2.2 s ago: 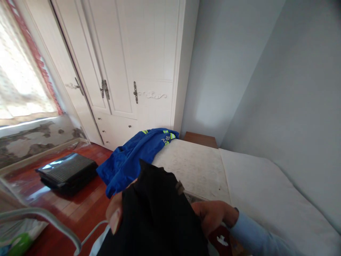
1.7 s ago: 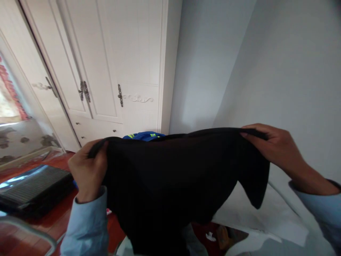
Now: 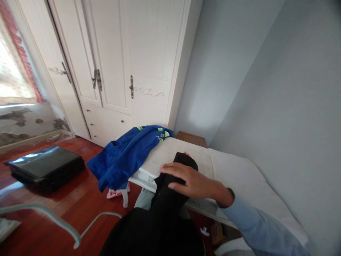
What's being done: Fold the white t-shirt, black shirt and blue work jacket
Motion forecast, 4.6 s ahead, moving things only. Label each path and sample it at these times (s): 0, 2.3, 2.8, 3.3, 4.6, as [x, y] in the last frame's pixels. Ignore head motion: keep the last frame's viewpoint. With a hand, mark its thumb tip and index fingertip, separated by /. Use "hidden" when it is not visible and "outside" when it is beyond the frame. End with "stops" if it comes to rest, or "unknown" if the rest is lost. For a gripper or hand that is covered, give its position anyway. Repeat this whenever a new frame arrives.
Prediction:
black shirt: [163, 217] [279, 211] [252, 170] [173, 176] [180, 177]

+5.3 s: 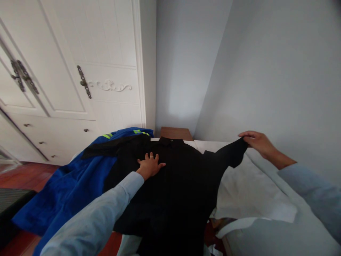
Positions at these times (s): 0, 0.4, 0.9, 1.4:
black shirt: [172, 188] [180, 187] [177, 186] [173, 191]
left hand: [165, 163]/[158, 155] [166, 160]/[157, 155] [156, 157]/[148, 151] [154, 157]/[148, 151]
right hand: [242, 139]/[237, 137] [247, 142]/[246, 142] [206, 147]/[200, 146] [170, 146]/[169, 140]

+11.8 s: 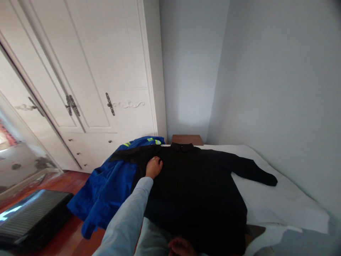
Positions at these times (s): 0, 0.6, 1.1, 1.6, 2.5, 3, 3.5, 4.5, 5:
left hand: [161, 161]/[160, 159] [161, 161]/[160, 159] [161, 161]/[160, 160] [161, 161]/[160, 159] [161, 161]/[160, 159] [161, 161]/[160, 159] [161, 161]/[161, 160] [161, 160]/[160, 158] [174, 154]/[173, 151]
right hand: [171, 246]/[169, 247] [173, 245]/[170, 246] [173, 245]/[170, 246] [173, 244]/[170, 246] [173, 243]/[170, 245] [173, 242]/[170, 243] [173, 242]/[169, 245] [175, 251]/[170, 251] [224, 198]/[214, 193]

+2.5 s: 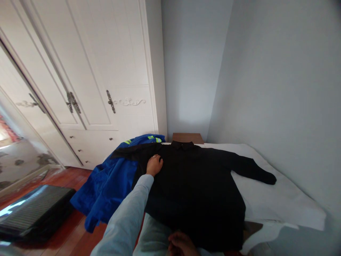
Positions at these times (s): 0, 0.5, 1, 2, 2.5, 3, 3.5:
black shirt: [192, 191] [192, 191] [192, 191] [192, 191] [192, 191] [185, 179] [185, 181]
left hand: [162, 159]/[161, 157] [162, 159]/[161, 157] [162, 159]/[161, 158] [161, 158]/[160, 156] [175, 152]/[174, 149] [209, 166]/[205, 156] [210, 168]/[205, 158]
right hand: [173, 238]/[170, 240] [173, 237]/[170, 238] [173, 237]/[169, 239] [174, 245]/[170, 246] [224, 196]/[214, 191] unknown

